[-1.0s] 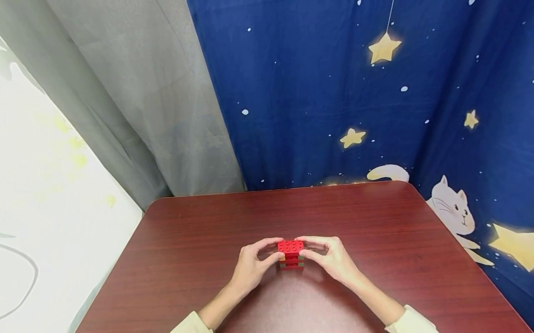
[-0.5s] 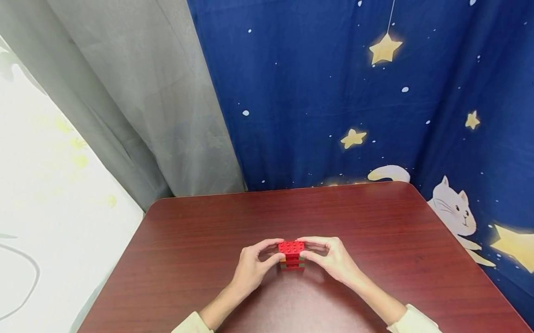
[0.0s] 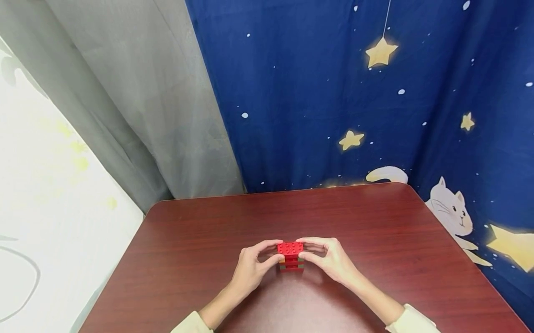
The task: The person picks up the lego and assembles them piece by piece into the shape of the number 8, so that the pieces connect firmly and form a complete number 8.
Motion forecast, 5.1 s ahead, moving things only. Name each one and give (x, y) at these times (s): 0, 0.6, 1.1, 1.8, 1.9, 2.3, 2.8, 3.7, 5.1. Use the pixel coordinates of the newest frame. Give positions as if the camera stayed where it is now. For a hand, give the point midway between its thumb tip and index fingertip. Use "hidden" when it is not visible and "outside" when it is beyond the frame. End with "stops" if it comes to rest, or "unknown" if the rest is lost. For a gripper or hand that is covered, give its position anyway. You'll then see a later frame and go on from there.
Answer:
red lego figure-eight assembly: (290, 255) (290, 255) (290, 255) (291, 256) (291, 255) (291, 256) (290, 255) (289, 247) (287, 242)
left hand: (279, 251) (279, 251) (279, 251) (277, 256) (277, 256) (277, 256) (277, 251) (275, 243) (274, 240)

